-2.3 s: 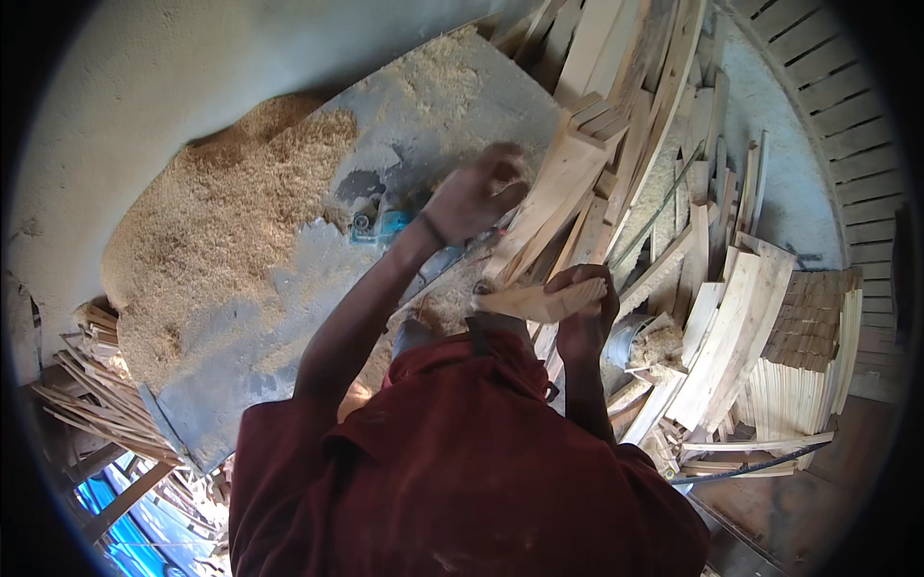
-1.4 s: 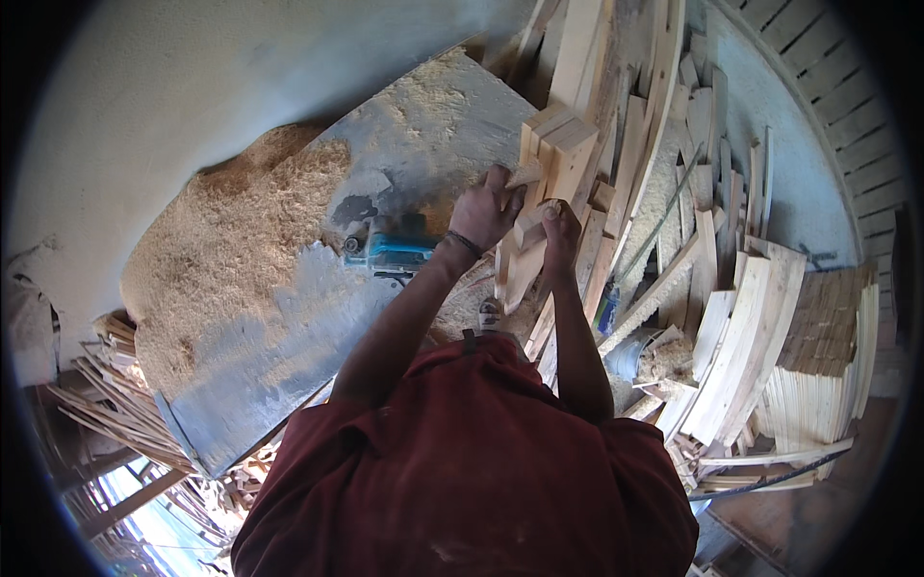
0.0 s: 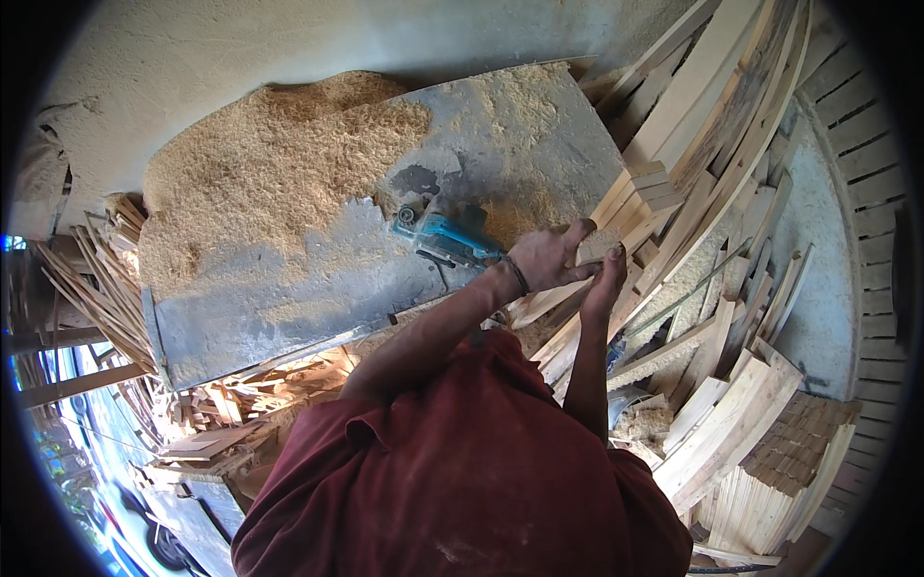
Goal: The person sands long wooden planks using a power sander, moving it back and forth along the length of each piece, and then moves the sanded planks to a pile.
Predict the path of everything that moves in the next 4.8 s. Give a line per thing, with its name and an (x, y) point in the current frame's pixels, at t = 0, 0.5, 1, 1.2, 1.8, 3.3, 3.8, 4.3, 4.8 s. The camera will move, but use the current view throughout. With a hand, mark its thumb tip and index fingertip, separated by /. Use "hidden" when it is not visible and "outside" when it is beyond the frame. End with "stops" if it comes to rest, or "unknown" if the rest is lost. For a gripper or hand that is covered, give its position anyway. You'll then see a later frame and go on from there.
pair of pale knotty wooden planks: (563, 281) (559, 285) (549, 289) (547, 292) (549, 322) (718, 321) (773, 283) (713, 247) (650, 257)
left hand: (592, 270)/(587, 229) (589, 279)/(583, 233) (578, 275)/(584, 232) (568, 278)/(574, 240) (553, 338)/(568, 310) (751, 425)/(772, 413) (481, 280)/(489, 271) (504, 299)/(503, 278) (519, 315)/(513, 296)
right hand: (612, 251)/(604, 236) (607, 247)/(594, 239) (594, 243)/(587, 228) (588, 245)/(587, 227) (590, 297)/(571, 300) (803, 315)/(762, 299) (844, 241)/(797, 258) (769, 200)/(731, 211) (707, 220)/(674, 226)

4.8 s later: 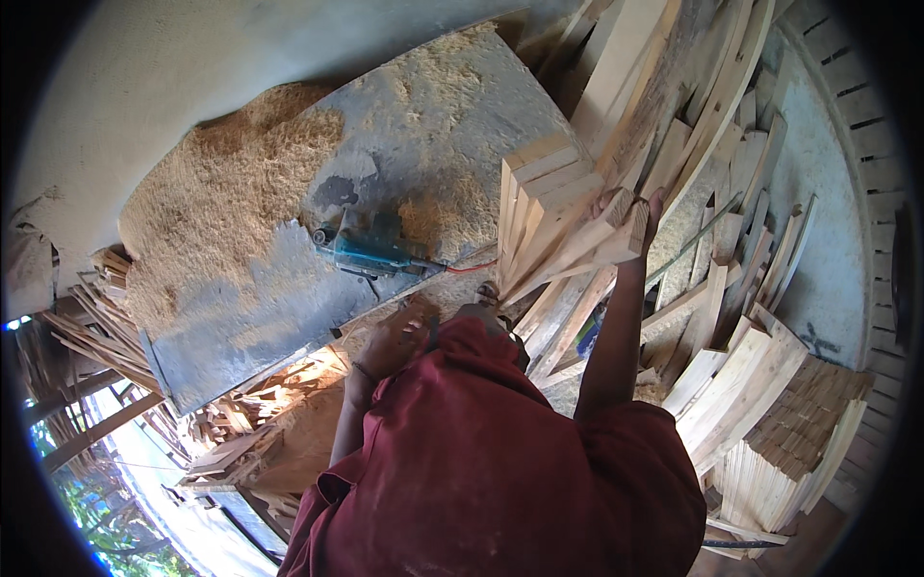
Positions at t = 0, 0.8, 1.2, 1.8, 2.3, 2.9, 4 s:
teal electric planer with red cord: (367, 251) (367, 251) (367, 251) (367, 251) (367, 251) (367, 251) (370, 272)
pair of pale knotty wooden planks: (585, 250) (532, 377) (462, 397) (416, 451) (391, 428) (429, 439) (424, 372)
left hand: (429, 332)/(426, 309) (418, 337)/(422, 316) (447, 391)/(454, 327) (461, 471)/(488, 426) (433, 447)/(439, 395) (458, 284)/(470, 249) (387, 347)/(382, 344)
right hand: (662, 193)/(613, 207) (725, 368)/(577, 382) (657, 419)/(503, 414) outside/(373, 530) (395, 560)/(428, 495) (453, 521)/(569, 472) (459, 401)/(551, 344)

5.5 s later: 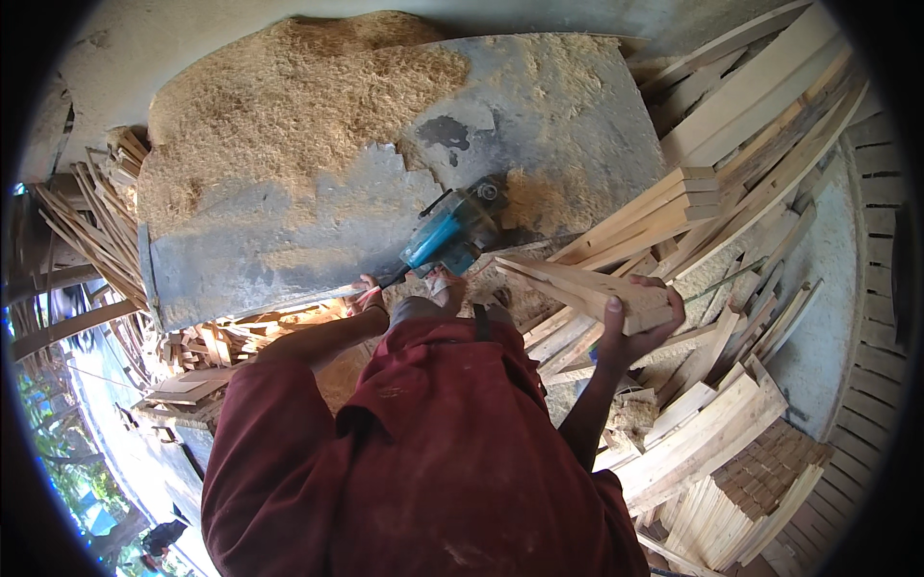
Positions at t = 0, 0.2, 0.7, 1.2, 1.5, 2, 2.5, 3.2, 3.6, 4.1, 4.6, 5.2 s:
teal electric planer with red cord: (450, 234) (450, 233) (448, 230) (451, 230) (455, 224) (459, 231) (453, 228) (467, 227) (464, 222) (441, 219) (435, 214) (447, 222)
pair of pale knotty wooden planks: (585, 288) (578, 270) (580, 240) (585, 239) (596, 240) (617, 252) (607, 248) (602, 240) stops
left hand: (406, 311)/(406, 305) (396, 317)/(396, 313) (400, 322)/(399, 320) (417, 313)/(425, 299) (448, 253)/(454, 240) (468, 239)/(476, 219) (476, 243)/(478, 222) (432, 275)/(428, 246) (435, 265)/(436, 242) (409, 290)/(387, 281) (535, 375)/(536, 379) (492, 382)/(494, 383)
right hand: (617, 296)/(667, 285) (602, 260)/(653, 252) (601, 210)/(655, 206) (579, 231)/(647, 233) (612, 224)/(673, 229) (647, 243)/(694, 243) (646, 230)/(696, 239) (449, 233)/(448, 246) (451, 207)/(463, 220) (430, 186)/(436, 204) (425, 178)/(423, 188) (438, 200)/(433, 217)

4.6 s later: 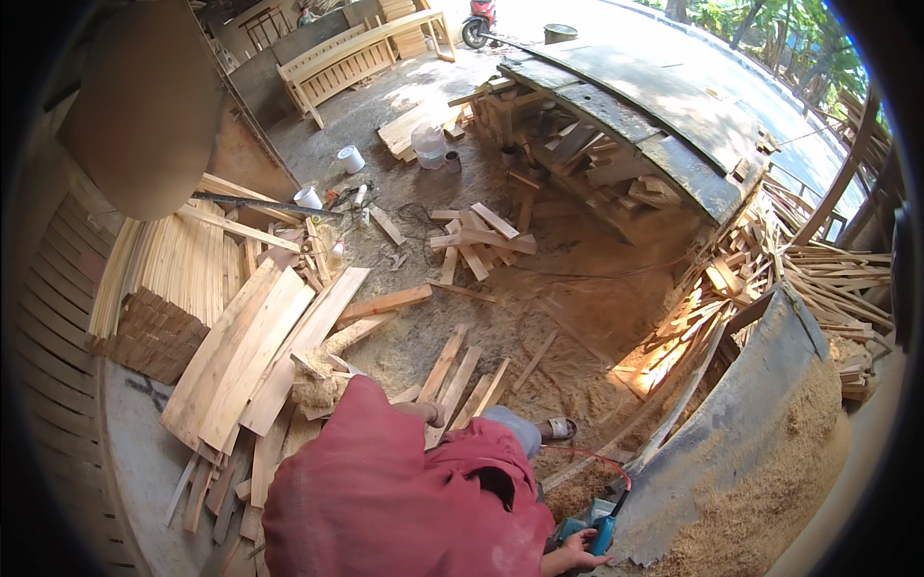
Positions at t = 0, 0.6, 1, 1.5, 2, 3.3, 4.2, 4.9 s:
teal electric planer with red cord: (593, 531) (587, 543) (587, 546) (580, 550) (580, 550) (576, 558) (594, 551) (594, 551)
long rough wooden plank: hidden hidden hidden (399, 469) (399, 469) (399, 486) (779, 472) (724, 436)
left hand: (450, 428)/(446, 421) (490, 410)/(485, 406) (573, 397)/(568, 395) (625, 556)/(632, 564) (603, 562)/(607, 557) (590, 561)/(598, 563) (757, 470)/(750, 478) (703, 448)/(699, 448)
right hand: (613, 559)/(611, 548) (601, 558)/(601, 543) (574, 549)/(573, 538) (418, 411)/(423, 404) (460, 410)/(458, 402) (399, 491)/(402, 487) (644, 507)/(641, 521) (684, 465)/(670, 481)

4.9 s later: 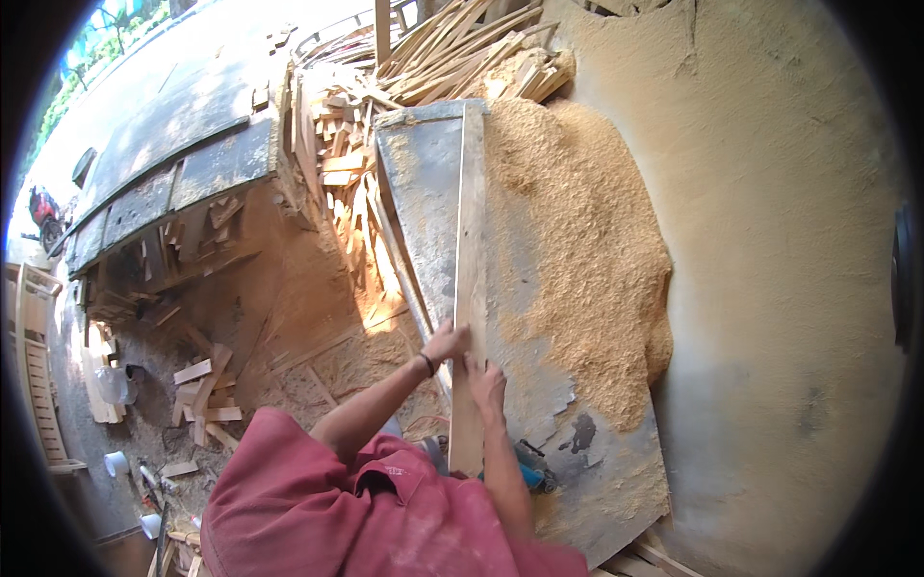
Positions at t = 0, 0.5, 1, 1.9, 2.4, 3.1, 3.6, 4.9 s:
teal electric planer with red cord: (528, 469) (528, 469) (528, 469) (507, 511) (512, 499) (497, 502) (477, 485) (482, 457)
long rough wooden plank: (469, 288) (465, 306) (457, 309) (465, 315) (462, 294) (471, 320) (469, 303) (469, 303)
left hand: (467, 321)/(466, 319) (459, 356)/(464, 358) (460, 350)/(462, 353) (472, 351)/(460, 345) (481, 366)/(466, 330) (487, 372)/(472, 338) (477, 353)/(474, 322) (464, 341)/(473, 318)
right hand: (470, 360)/(483, 372) (486, 391)/(492, 392) (523, 474)/(503, 471) (523, 508)/(519, 507) (520, 501)/(510, 504) (512, 511)/(502, 511) (478, 509)/(473, 519) (478, 479)/(475, 490)

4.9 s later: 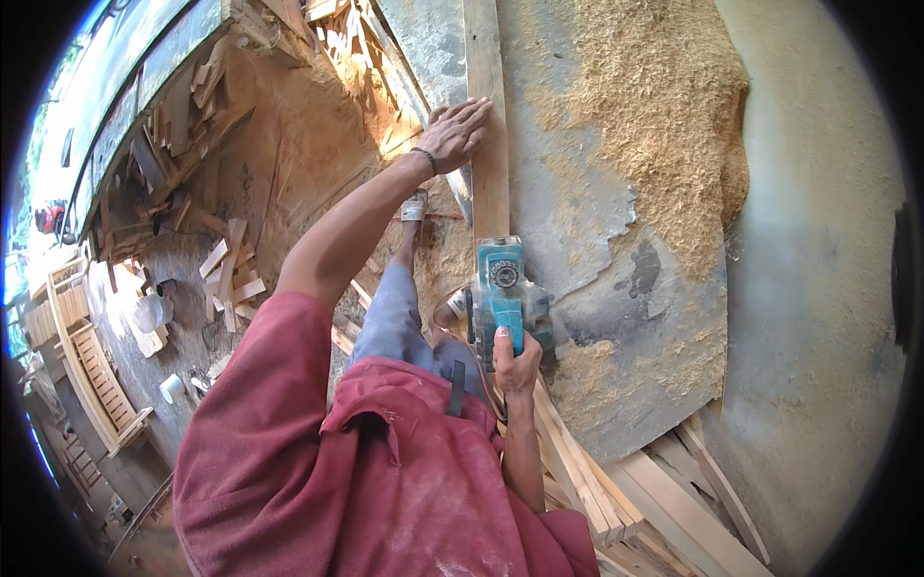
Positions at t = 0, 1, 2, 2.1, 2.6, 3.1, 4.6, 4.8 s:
teal electric planer with red cord: (504, 296) (503, 183) (496, 18) (496, 3) outside outside outside outside
left hand: (479, 133)/(488, 103) (454, 362)/(469, 353) (404, 143)/(404, 134) (387, 83)/(378, 78) (402, 15)/(371, 17) (406, 19)/(372, 21) (413, 17)/(374, 18) (414, 14)/(375, 16)
right hand: (502, 328)/(500, 344) (505, 193)/(496, 217) outside/(497, 18) outside/(496, 1) outside outside outside outside

